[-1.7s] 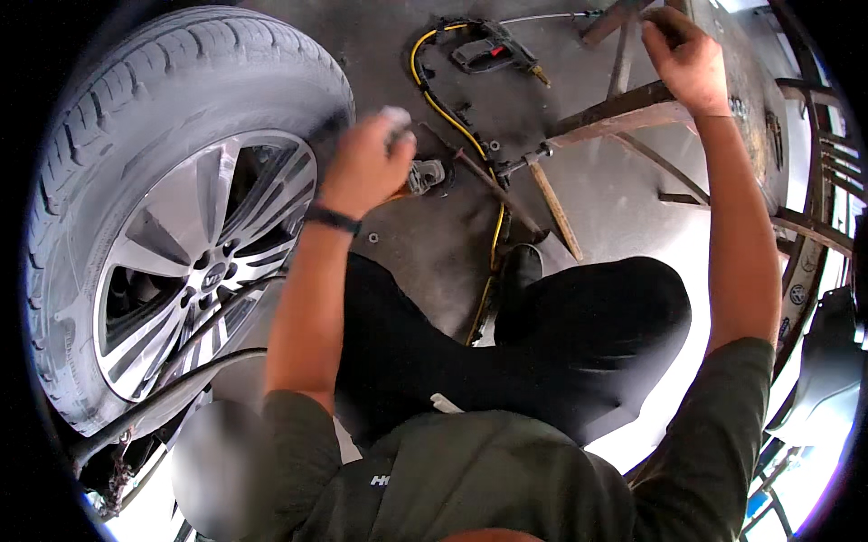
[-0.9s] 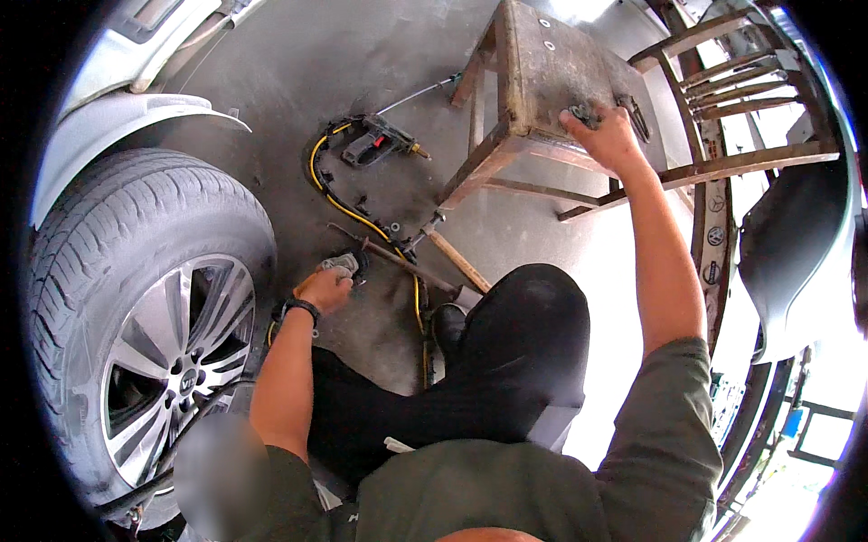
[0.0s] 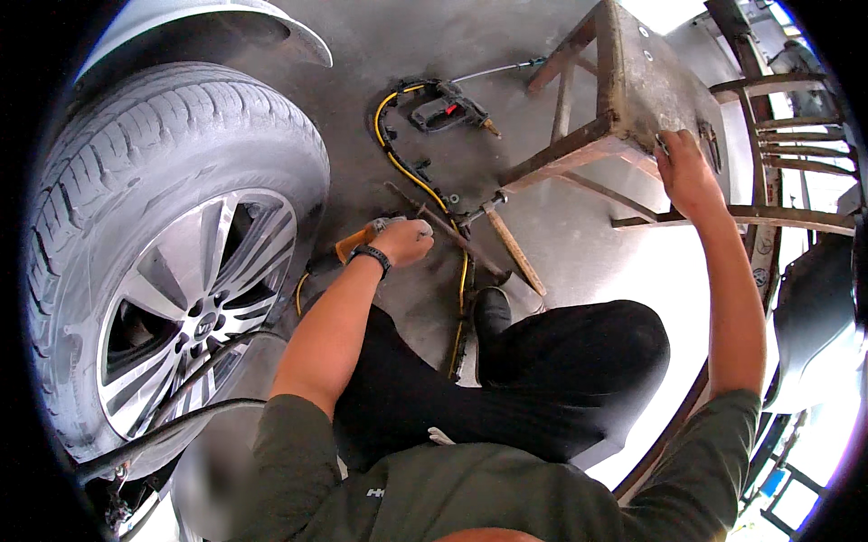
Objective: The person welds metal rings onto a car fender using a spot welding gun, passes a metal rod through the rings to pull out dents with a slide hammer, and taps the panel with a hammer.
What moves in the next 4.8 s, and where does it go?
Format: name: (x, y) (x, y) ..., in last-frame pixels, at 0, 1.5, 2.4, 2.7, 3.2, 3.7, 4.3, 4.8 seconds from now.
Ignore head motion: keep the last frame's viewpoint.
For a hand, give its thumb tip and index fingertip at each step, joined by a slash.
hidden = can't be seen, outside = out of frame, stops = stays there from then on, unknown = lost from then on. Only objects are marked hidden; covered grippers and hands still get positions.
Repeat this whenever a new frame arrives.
long green-handled screwdriver: (502, 69) (502, 69) (511, 75) (513, 77) outside (295, 10) (531, 170) (576, 69)
bunch of metal rings: (662, 141) hidden hidden hidden hidden (451, 271) (425, 328) (352, 343)
left hand: (428, 241)/(426, 236) (173, 269)/(174, 230) (194, 238)/(193, 211) (198, 237)/(197, 208) (224, 185)/(233, 147) (410, 195)/(450, 154) (441, 340)/(419, 342) (335, 318)/(346, 329)
right hand: (662, 152)/(665, 139) (441, 88)/(458, 81) (456, 91)/(468, 91) (466, 99)/(467, 101) (510, 128)/(489, 136) (462, 292)/(437, 304) (475, 302)/(426, 252) (563, 103)/(550, 101)

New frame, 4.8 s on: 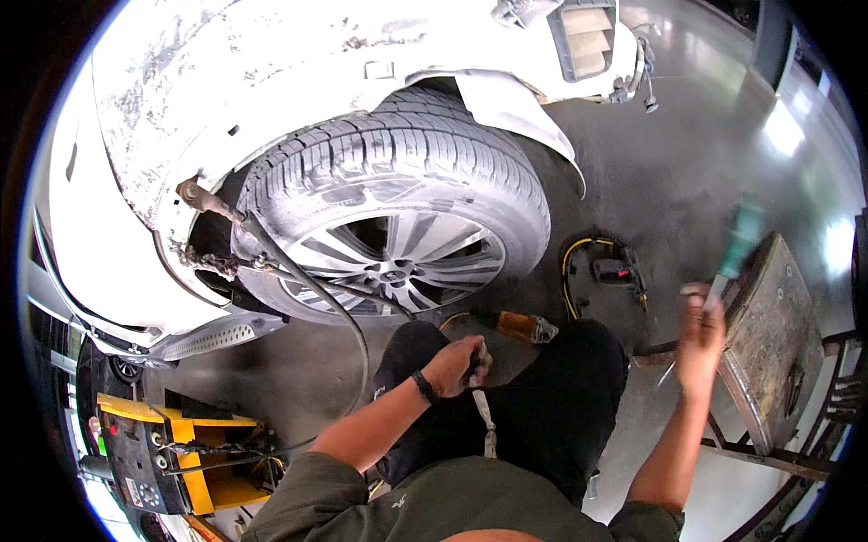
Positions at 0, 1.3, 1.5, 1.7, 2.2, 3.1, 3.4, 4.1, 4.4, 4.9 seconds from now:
spot welding gun with red trigger: (620, 270) (633, 270) (635, 271) (637, 268) (650, 282) (641, 276) stops
long green-handled screwdriver: (717, 287) hidden hidden hidden hidden (629, 332) stops
bunch of metal rings: (476, 366) hidden hidden hidden hidden hidden hidden hidden hidden (538, 364)
left hand: (481, 344)/(482, 355) (452, 377)/(456, 381) (450, 384)/(453, 389) (451, 392)/(455, 398) (464, 394)/(471, 398) (486, 357)/(476, 347) (487, 354)/(478, 352) (526, 374)/(529, 377) (533, 374)/(541, 376) (546, 356)/(554, 362)
right hand: (696, 307)/(692, 302) (603, 259)/(621, 271) (608, 253)/(622, 276) (604, 255)/(632, 279) (612, 269)/(629, 280) (602, 348)/(595, 334) (602, 349)/(597, 332) (609, 354)/(613, 345) (601, 359)/(607, 347) (597, 345)/(602, 336)

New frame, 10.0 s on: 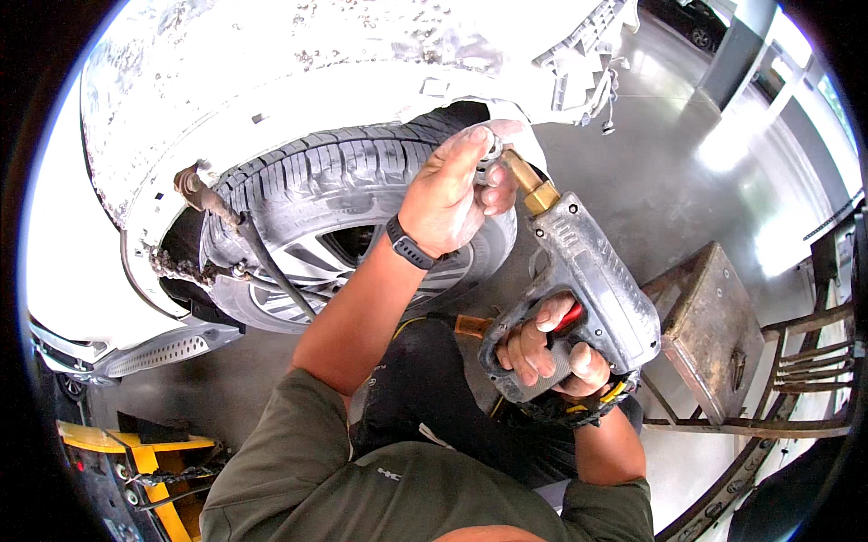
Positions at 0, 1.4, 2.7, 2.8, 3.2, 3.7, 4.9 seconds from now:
spot welding gun with red trigger: (580, 287) (582, 247) (547, 242) (546, 242) (544, 240) (542, 239) (562, 291)
bunch of metal rings: (487, 159) hidden hidden hidden hidden hidden (462, 144)
silver pull ring: (494, 146) (502, 93) (495, 77) stops
left hand: (476, 132)/(514, 135) (508, 107)/(513, 142) (503, 93)/(524, 109) (503, 95)/(524, 109) (509, 93)/(528, 107) (507, 93)/(528, 108) (458, 114)/(502, 109)
right hand: (593, 360)/(545, 322) (619, 287)/(547, 245) (578, 279)/(512, 242) (575, 279)/(512, 245) (569, 279)/(519, 250) (555, 281)/(520, 260) (567, 348)/(529, 308)

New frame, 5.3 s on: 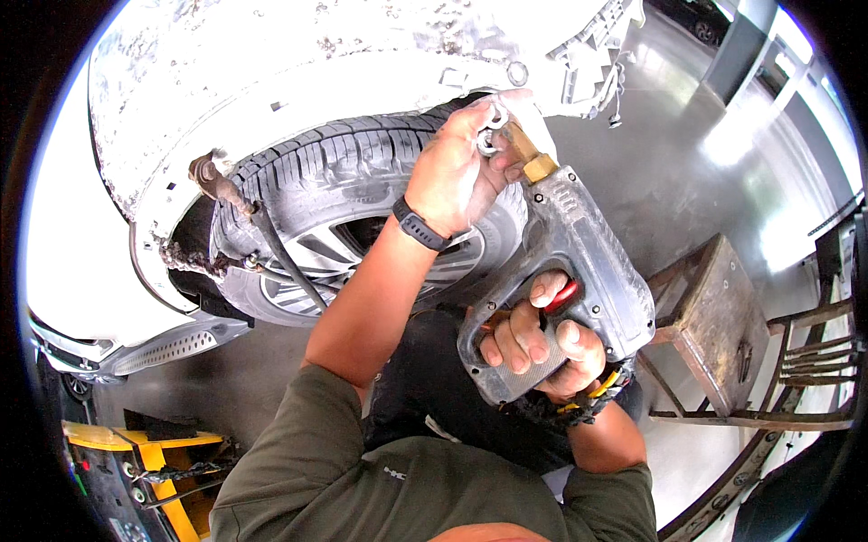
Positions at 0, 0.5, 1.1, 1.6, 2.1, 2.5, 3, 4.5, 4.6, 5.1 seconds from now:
spot welding gun with red trigger: (575, 275) (568, 266) (560, 228) (560, 223) (560, 221) (558, 223) (563, 227) (515, 317) (522, 322) (548, 303)
rusty ground clamp with cable: (218, 184) (218, 184) (218, 184) (218, 184) (218, 184) (218, 184) hidden (373, 362) (373, 361) (300, 352)
bunch of metal rings: (490, 133) (496, 151) hidden hidden hidden hidden hidden hidden hidden hidden
silver pull ring: (498, 117) (504, 112) (503, 74) (504, 66) (502, 69) (501, 69) (499, 65) hidden hidden hidden
left hand: (484, 104)/(523, 95) (489, 119)/(533, 108) (501, 86)/(508, 96) (501, 79)/(510, 88) (501, 81)/(507, 92) (503, 81)/(513, 88) (499, 78)/(515, 83) (371, 358)/(386, 352) (376, 362)/(384, 353) (328, 314)/(318, 309)
right hand: (582, 330)/(544, 295) (591, 323)/(543, 284) (573, 269)/(527, 226) (568, 260)/(524, 218) (561, 259)/(524, 223) (564, 253)/(533, 232) (569, 243)/(527, 210) (520, 384)/(516, 283) (526, 389)/(522, 288) (528, 380)/(521, 294)

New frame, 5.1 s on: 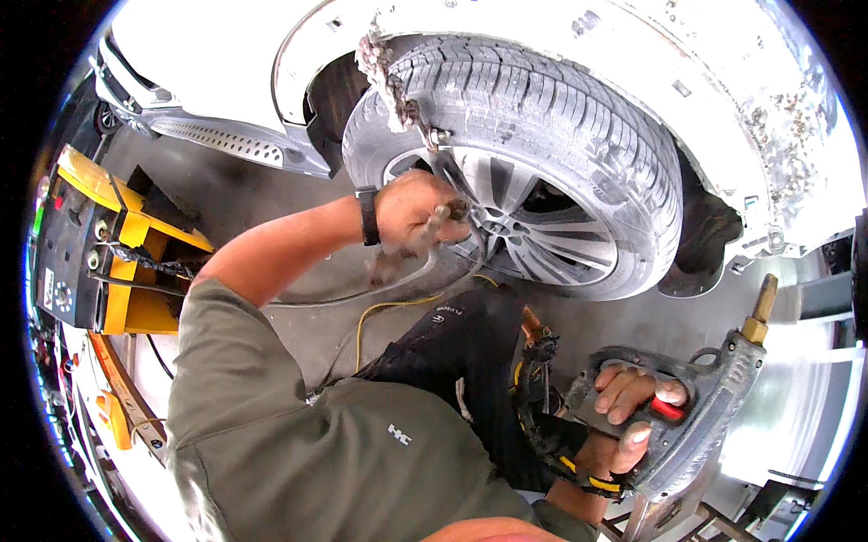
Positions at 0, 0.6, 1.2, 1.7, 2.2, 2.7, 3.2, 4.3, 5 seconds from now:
spot welding gun with red trigger: (692, 406) (654, 394) (663, 376) (666, 359) (650, 355) (656, 267) (661, 235) (677, 333) (664, 391)
rusty ground clamp with cable: (400, 255) (473, 271) (441, 223) (568, 257) (538, 95) (552, 56) (557, 49) (567, 59) (567, 59)
left hand: (456, 241)/(447, 227) (472, 319)/(426, 318) (483, 251)/(481, 260) (514, 267)/(506, 251) (484, 159)/(495, 167) (511, 114)/(524, 128) (517, 116)/(527, 123) (485, 111)/(496, 100) (658, 242)/(659, 248)
right hand: (643, 448)/(672, 382) (585, 425)/(613, 375) (597, 398)/(629, 362) (596, 376)/(632, 343) (584, 373)/(613, 341) (586, 311)/(606, 266) (595, 287)/(613, 234) (614, 383)/(628, 328) (613, 427)/(630, 391)

